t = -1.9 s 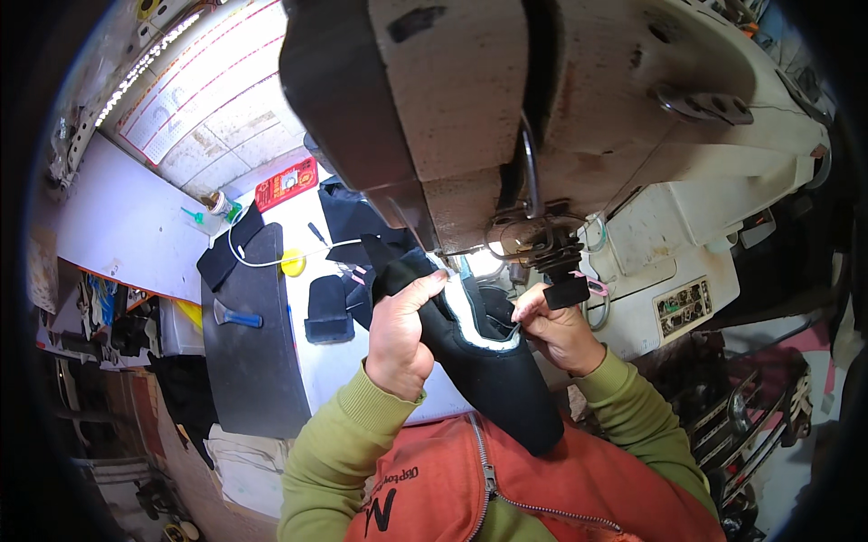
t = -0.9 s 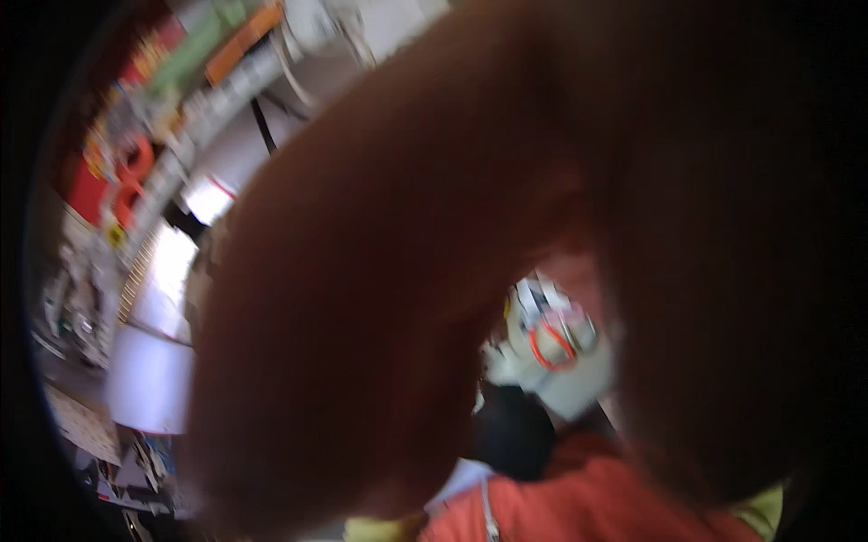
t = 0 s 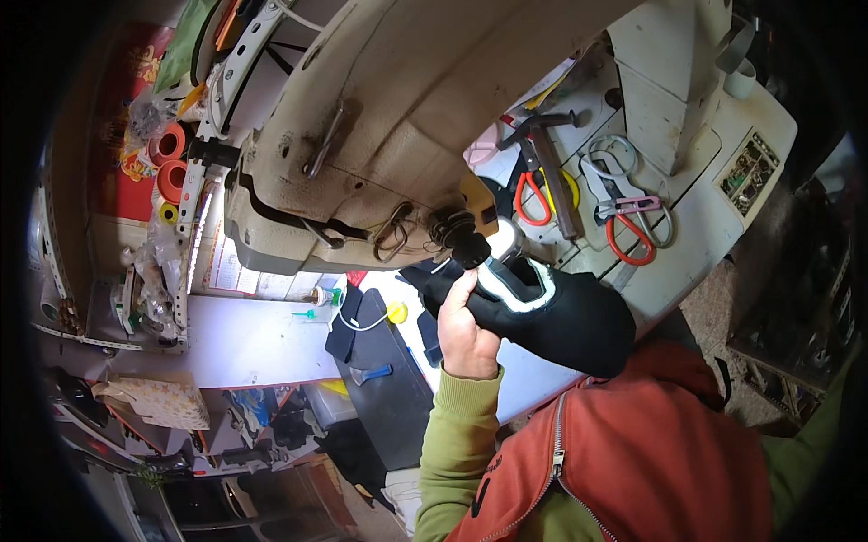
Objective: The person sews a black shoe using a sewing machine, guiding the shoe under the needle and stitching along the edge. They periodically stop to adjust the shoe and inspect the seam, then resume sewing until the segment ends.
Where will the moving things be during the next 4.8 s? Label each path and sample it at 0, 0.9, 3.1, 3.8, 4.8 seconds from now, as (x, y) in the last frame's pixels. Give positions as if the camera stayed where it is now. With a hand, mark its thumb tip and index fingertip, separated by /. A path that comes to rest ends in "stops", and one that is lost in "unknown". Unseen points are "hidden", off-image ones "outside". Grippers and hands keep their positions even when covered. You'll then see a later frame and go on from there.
right hand: (749, 196)/(730, 145) (646, 247)/(632, 213) (530, 283)/(525, 283) (529, 285)/(518, 278) (711, 107)/(725, 72)

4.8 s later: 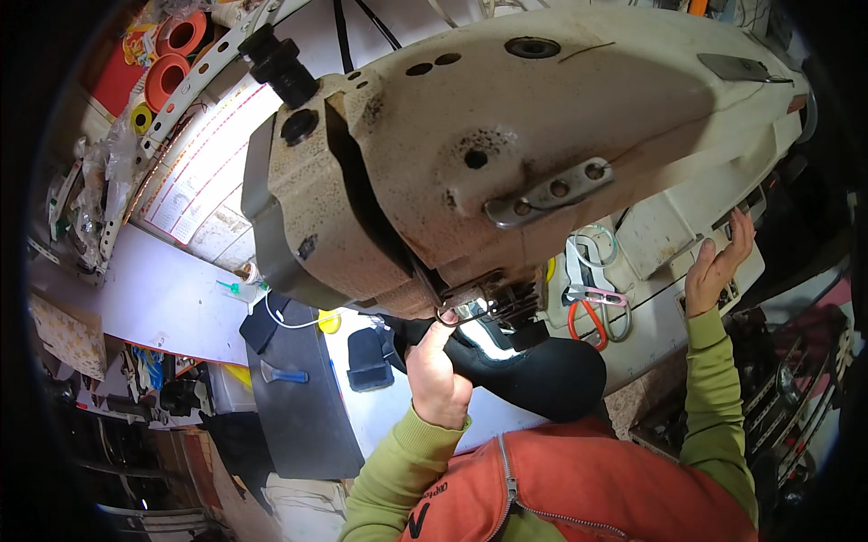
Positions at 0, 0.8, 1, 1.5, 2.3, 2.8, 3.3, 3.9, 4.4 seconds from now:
black shoe upper: (515, 366) (497, 371) (453, 374) (438, 401) (427, 404) (435, 404) (433, 401) (427, 394) (399, 380)
pink-handled thread snips: (597, 295) (597, 295) (597, 295) (585, 296) (471, 389) (469, 388) (460, 407) (439, 383) (412, 424)
left hand: (447, 314)/(451, 297) (442, 319)/(439, 308) (398, 330)/(398, 318) (413, 370)/(406, 350) (412, 386)/(409, 367) (416, 385)/(417, 361) (417, 383)/(418, 362) (395, 385)/(394, 354) (313, 380)/(333, 398)
right hand: (710, 235)/(736, 212) (802, 72)/(793, 63) (808, 106)/(797, 95) (607, 301)/(599, 281) (481, 399)/(488, 380) (476, 397)/(481, 376) (468, 408)/(484, 398) (455, 386)/(463, 374) (425, 439)/(428, 411)

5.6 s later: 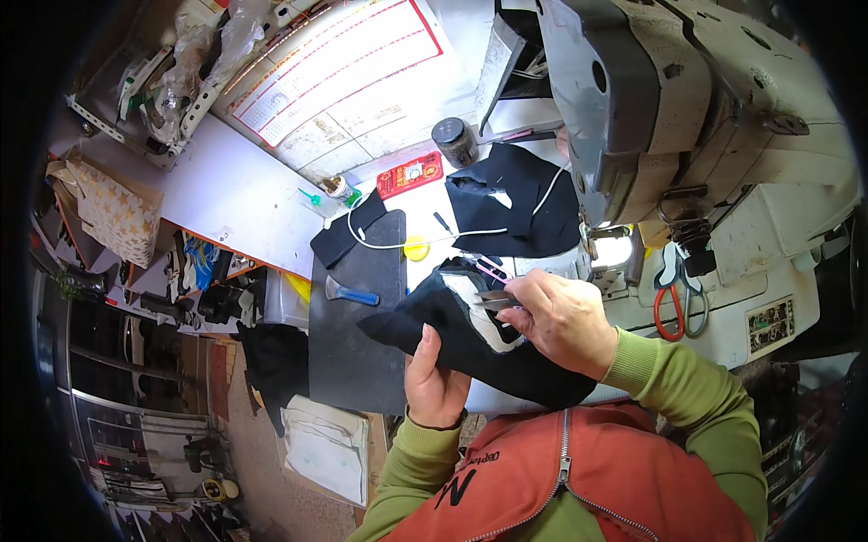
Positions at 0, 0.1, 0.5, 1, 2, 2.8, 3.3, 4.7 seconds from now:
black shoe upper: (468, 332) (466, 332) (463, 338) (484, 324) (491, 321) (489, 320) (483, 334) (387, 401)
pink-handled thread snips: (496, 299) (497, 299) (518, 294) hidden hidden hidden hidden hidden
left hand: (415, 327)/(440, 297) (417, 330)/(437, 298) (437, 343)/(434, 308) (467, 326)/(451, 295) (472, 298)/(459, 282) (451, 310)/(443, 291) (465, 323)/(446, 320) (388, 406)/(384, 403)
right hand: (501, 316)/(514, 296) (504, 311)/(518, 295) (518, 324)/(517, 271) (498, 303)/(491, 304) (490, 295)/(490, 278) (521, 274)/(513, 261) (528, 277)/(502, 283) (400, 361)/(383, 351)

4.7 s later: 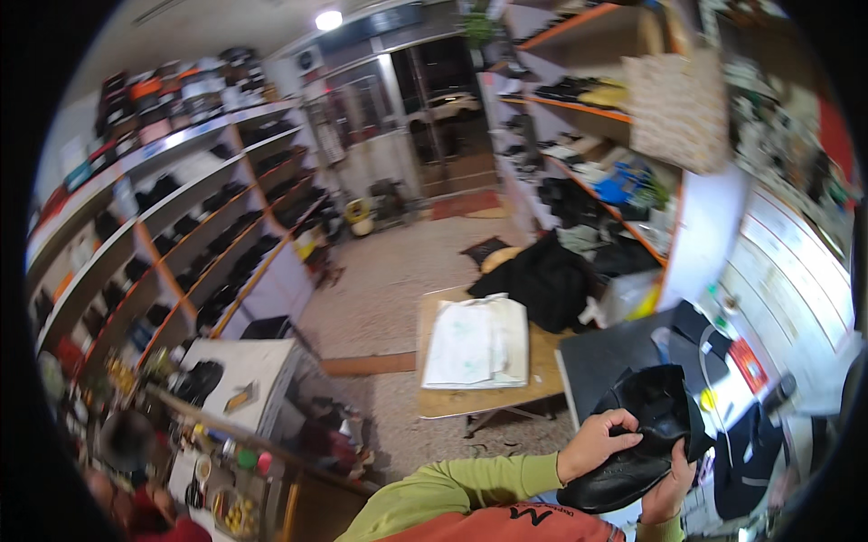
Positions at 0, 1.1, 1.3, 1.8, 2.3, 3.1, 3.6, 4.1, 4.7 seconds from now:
black shoe upper: (640, 436) (566, 404) (567, 404) (574, 408) (579, 408) (677, 442) (717, 499) (710, 516) (713, 505)
left hand: (637, 439)/(632, 432) (549, 419)/(547, 414) (550, 420)/(548, 415) (555, 425)/(553, 420) (559, 425)/(558, 420) (632, 467)/(642, 461) (667, 518)/(690, 522) (658, 538)/outside (653, 505)/(669, 505)
right hand: (684, 440)/(680, 422) (606, 417)/(601, 392) (608, 420)/(602, 393) (613, 421)/(607, 395) (615, 413)/(615, 388) (697, 458)/(699, 444) (727, 520)/(731, 508) (721, 534)/(727, 518) (734, 523)/(740, 505)

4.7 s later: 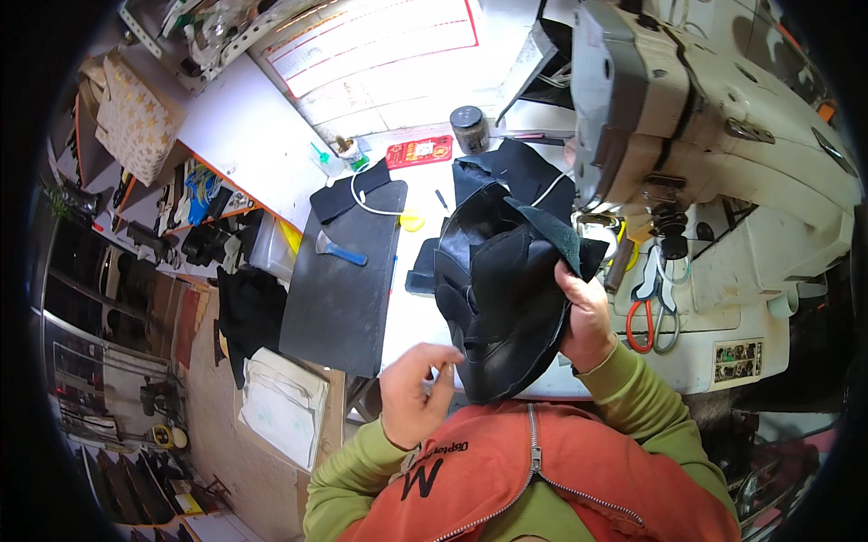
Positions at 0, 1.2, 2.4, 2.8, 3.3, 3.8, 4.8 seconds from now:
black shoe upper: (505, 287) (449, 319) (461, 325) stops
left hand: (449, 369)/(458, 353) (447, 336)/(452, 330) (458, 300)/(452, 293) (458, 298)/(451, 292) (454, 356)/(453, 344) (441, 361)/(441, 349) (426, 333)/(435, 307)
right hand: (556, 263)/(537, 246) (500, 295)/(483, 277) (485, 325)/(477, 304) (478, 338)/(471, 331) (477, 321)/(467, 309) (485, 337)/(472, 315) (475, 344)/(469, 318)

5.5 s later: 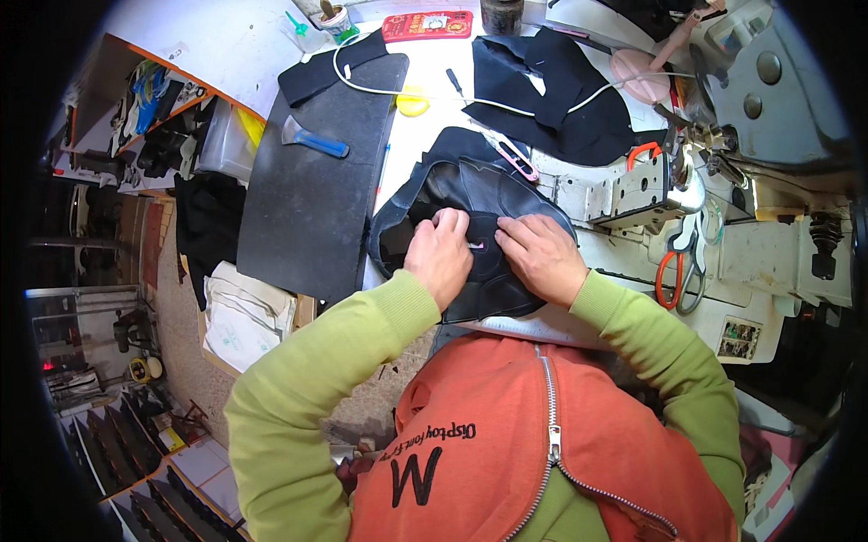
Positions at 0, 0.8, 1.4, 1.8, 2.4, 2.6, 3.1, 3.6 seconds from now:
left hand: (450, 256)/(456, 227) (485, 272)/(479, 213) (476, 270)/(487, 236) (486, 284)/(497, 258) (462, 290)/(470, 266) (463, 287)/(462, 276) (478, 295)/(487, 260) (474, 295)/(486, 260)
right hand: (512, 255)/(501, 235) (503, 231)/(505, 216) (500, 222)/(507, 215) (500, 236)/(496, 227) (497, 260)/(496, 216) (495, 263)/(496, 216) (496, 267)/(500, 216) (461, 245)/(442, 229)

